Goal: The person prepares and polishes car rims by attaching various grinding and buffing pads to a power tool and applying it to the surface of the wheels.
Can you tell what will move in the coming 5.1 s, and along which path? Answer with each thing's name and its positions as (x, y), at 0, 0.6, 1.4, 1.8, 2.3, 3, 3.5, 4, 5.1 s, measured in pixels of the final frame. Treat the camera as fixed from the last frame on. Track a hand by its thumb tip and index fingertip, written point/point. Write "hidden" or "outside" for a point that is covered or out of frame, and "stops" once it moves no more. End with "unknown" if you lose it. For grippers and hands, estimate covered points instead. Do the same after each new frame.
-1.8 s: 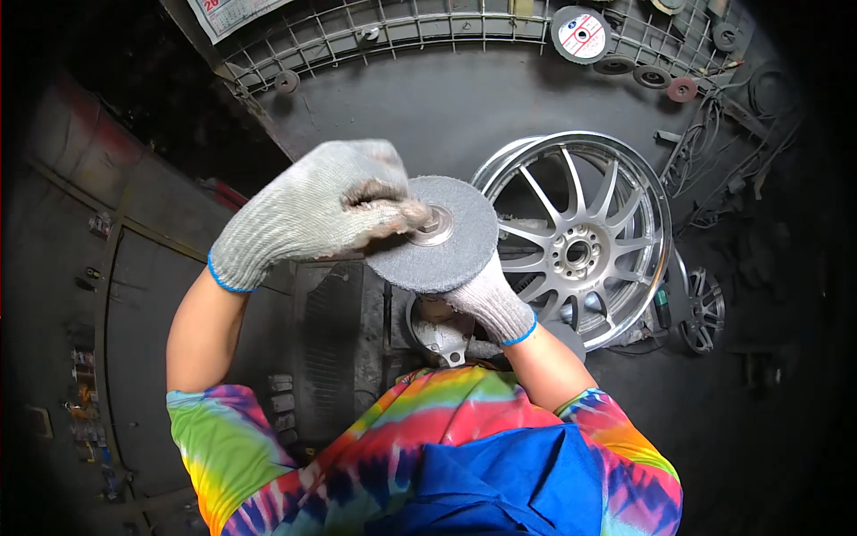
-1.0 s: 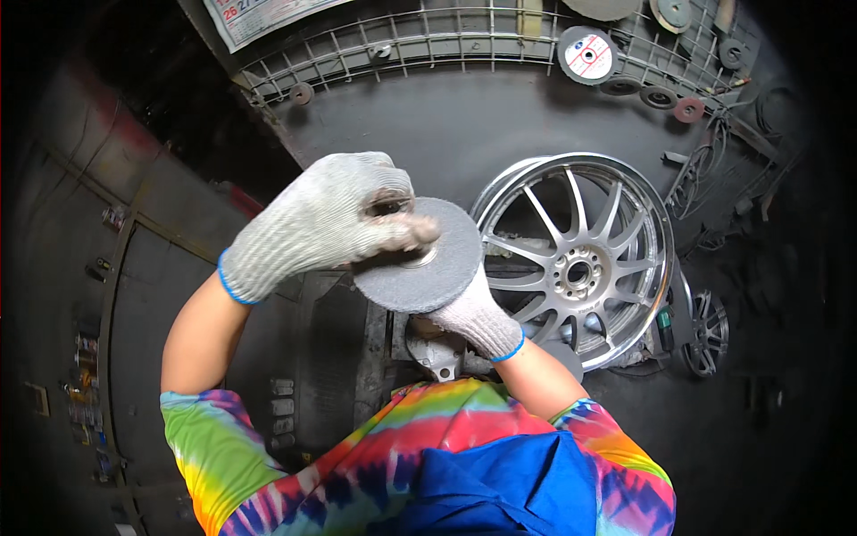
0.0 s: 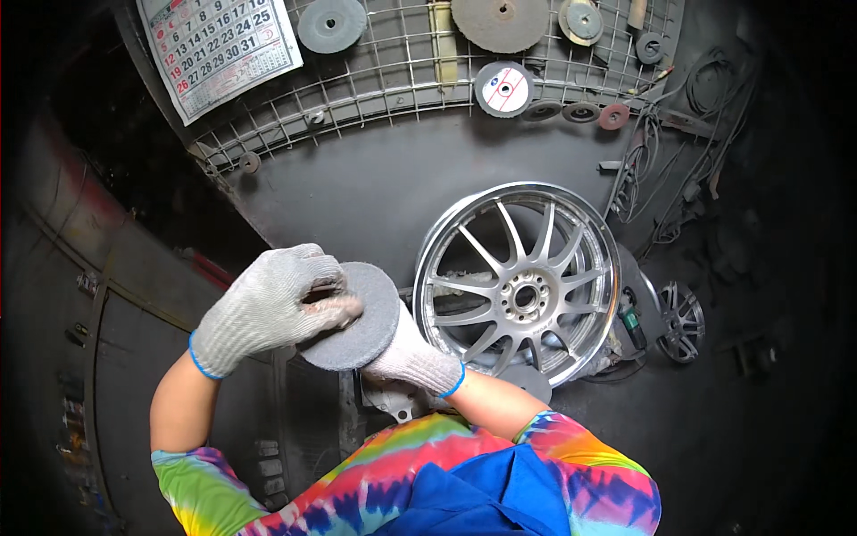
angle grinder: (392, 391) (386, 385) (381, 385) (373, 362) (376, 368) (359, 386) (301, 459) outside (303, 497)
thick gray abrasive disc: (348, 315) (353, 310) (344, 306) (250, 231) (280, 293) (224, 460) hidden hidden hidden
round metal flange nut: (341, 311) (350, 305) (335, 296) (221, 249) (262, 308) (220, 483) hidden hidden hidden
flat open-end wrench: hidden hidden (284, 306) (261, 322) (301, 359) (284, 510) hidden hidden hidden
left hand: (351, 316)/(344, 289) (330, 249)/(314, 246) (316, 287)/(319, 272) (210, 246)/(233, 237) (256, 306)/(270, 307) (213, 489)/(219, 478) unknown
right hand: (332, 337)/(326, 296) (336, 342)/(339, 287) (347, 328)/(349, 287) (340, 347)/(344, 293) (357, 365)/(352, 301) (332, 368)/(314, 315) (257, 442)/(235, 406) (195, 524)/(193, 519) (284, 489)/(282, 446)

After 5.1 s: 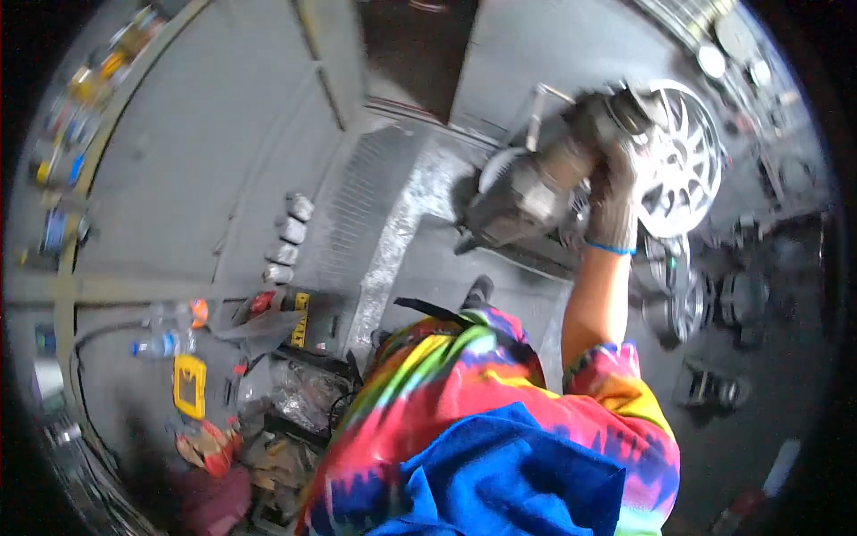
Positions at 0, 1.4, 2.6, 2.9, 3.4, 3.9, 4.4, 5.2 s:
angle grinder: (562, 167) (610, 131) (592, 153) (590, 161) hidden hidden hidden hidden
gray abrasive disc with dark back: (639, 230) (639, 230) (676, 194) (703, 145) (640, 133) (633, 136) (628, 144) (629, 145)
left hand: (96, 487)/(80, 480) (603, 109)/(603, 110) (621, 151)/(614, 153) (616, 152)/(614, 159) (622, 143)/(622, 153) (626, 158)/(626, 168) (627, 160)/(627, 170) (630, 164)/(630, 173)
right hand: (618, 127)/(629, 99) (623, 121)/(625, 98) (709, 188)/(706, 190) (720, 149)/(724, 138) (665, 148)/(666, 124) (661, 152)/(663, 129) (671, 132)/(669, 120) (668, 131)/(663, 120)

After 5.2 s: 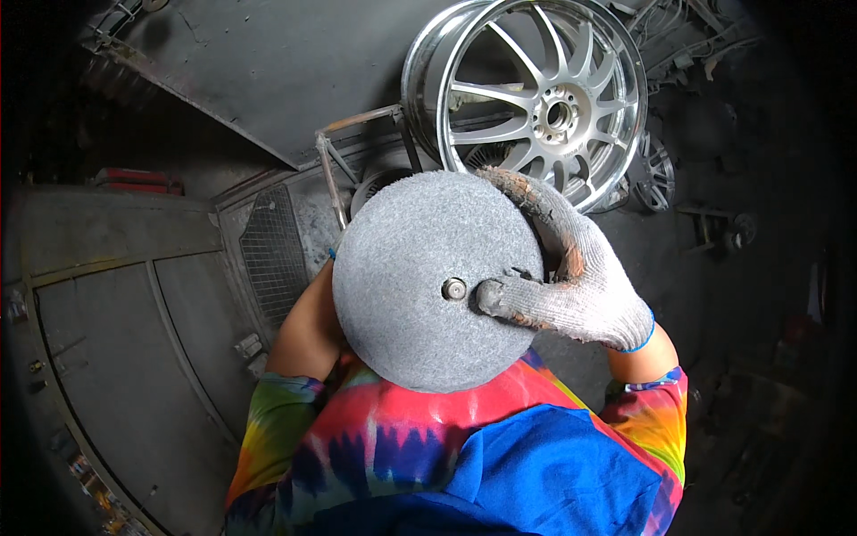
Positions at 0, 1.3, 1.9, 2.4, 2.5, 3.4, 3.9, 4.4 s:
round metal flange nut: hidden hidden (278, 130) (361, 155) (394, 168) (441, 259) (442, 272) (442, 277)
flat open-end wrench: hidden hidden (235, 224) (259, 100) (286, 113) (238, 176) (241, 188) (242, 189)
left hand: (473, 248)/(482, 244) (426, 185)/(432, 183) (239, 129)/(246, 106) (231, 135)/(286, 119) (339, 185)/(352, 113) (362, 322)/(398, 275) (385, 327)/(416, 292) (369, 336)/(406, 294)
right hand: (487, 311)/(486, 180) (469, 239)/(436, 202) (439, 230)/(398, 211) (434, 221)/(389, 211) (430, 223)/(386, 212) (449, 235)/(410, 230) unknown

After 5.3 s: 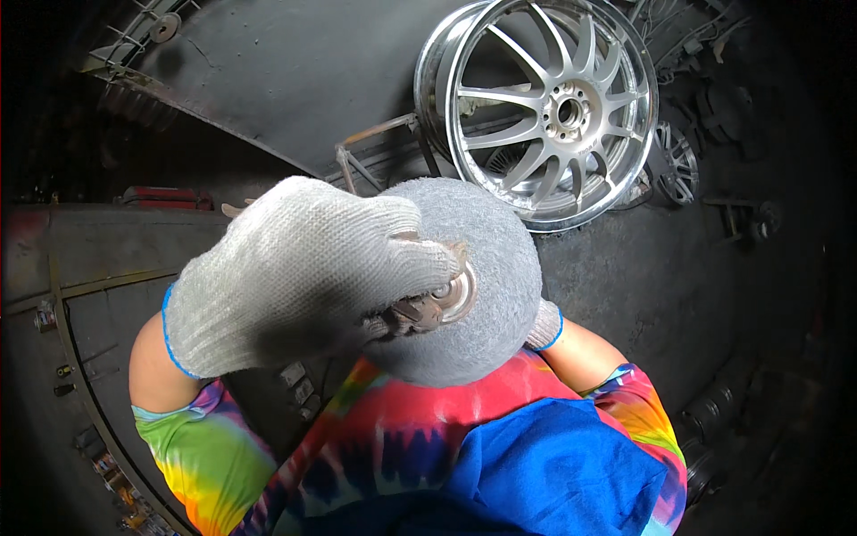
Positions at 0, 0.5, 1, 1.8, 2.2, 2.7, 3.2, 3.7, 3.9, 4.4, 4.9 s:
round metal flange nut: (442, 288) (438, 286) (436, 285) (432, 282) (455, 283) (452, 293) (409, 233) (357, 162) (330, 189) (445, 285) (438, 276)
flat open-end wrench: (236, 210) (229, 209) (222, 205) (231, 186) (246, 190) (238, 208) (248, 221) (250, 198) (219, 191) (403, 257) (387, 284)
left hand: (402, 299)/(449, 265) (385, 293)/(444, 268) (391, 295)/(452, 244) (396, 291)/(441, 223) (399, 313)/(423, 260) (400, 309)/(430, 270) (414, 321)/(439, 272) (327, 196)/(328, 129) (292, 193)/(310, 164) (414, 287)/(416, 273) (432, 264)/(423, 241)

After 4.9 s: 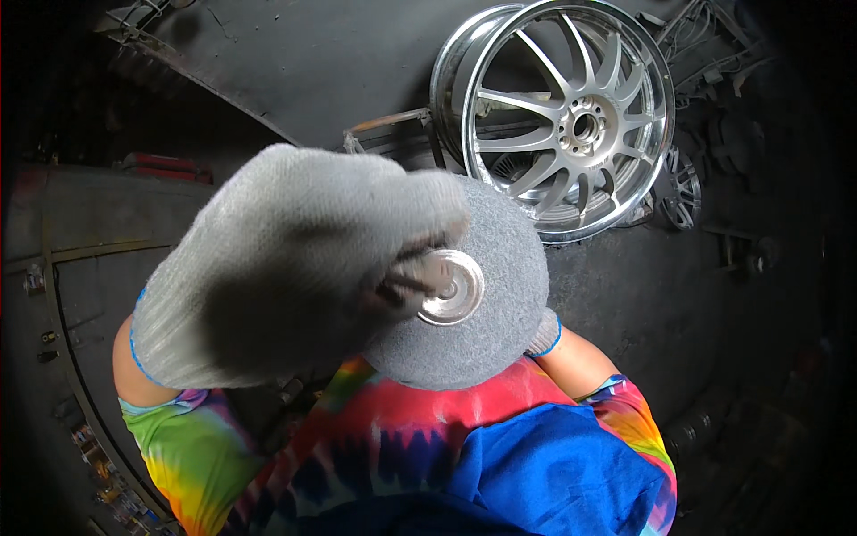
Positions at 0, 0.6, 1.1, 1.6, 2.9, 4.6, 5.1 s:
round metal flange nut: (447, 287) (444, 293) (442, 295) (438, 264) (447, 295) (443, 280) (442, 288)
flat open-end wrench: (394, 289) (404, 313) (229, 222) hidden (243, 216) (386, 305) (398, 290)
left hand: (443, 273)/(435, 248) (404, 330)/(458, 255) (418, 324)/(445, 239) (413, 286)/(384, 247) (404, 320)/(448, 283) (403, 330)/(425, 283) (398, 301)/(451, 254)

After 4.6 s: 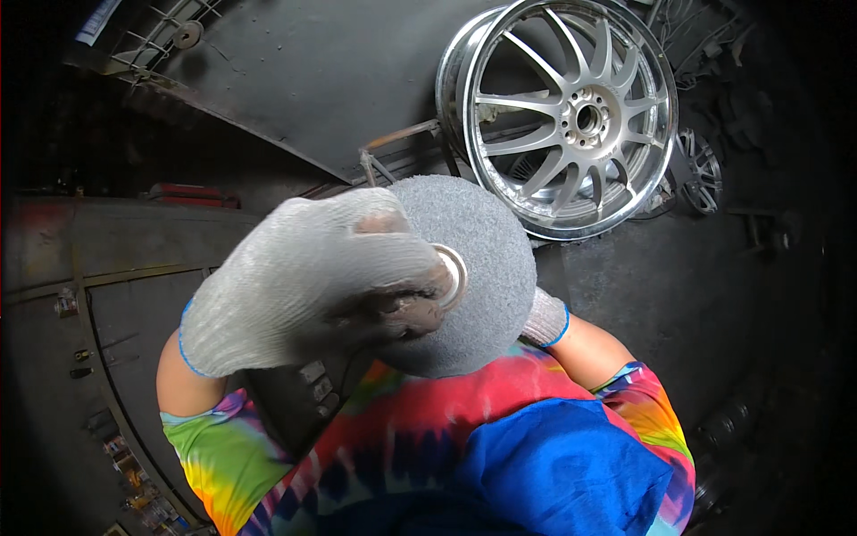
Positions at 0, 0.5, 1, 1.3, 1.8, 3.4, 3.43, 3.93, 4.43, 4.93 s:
round metal flange nut: (439, 277) (440, 284) (435, 282) (437, 282) (427, 281) (422, 283) (423, 284) (419, 284) (416, 274) (414, 266)
flat open-end wrench: (388, 303) (399, 289) (385, 290) (383, 282) (369, 280) (383, 303) (390, 303) (392, 309) (401, 307) (394, 283)
left hand: (407, 325)/(421, 281) (401, 299)/(445, 252) (422, 302)/(429, 258) (388, 299)/(409, 263) (425, 287)/(429, 248) (396, 296)/(430, 252) (384, 298)/(422, 256) (400, 304)/(408, 273) (391, 298)/(404, 273) (388, 300)/(403, 244)

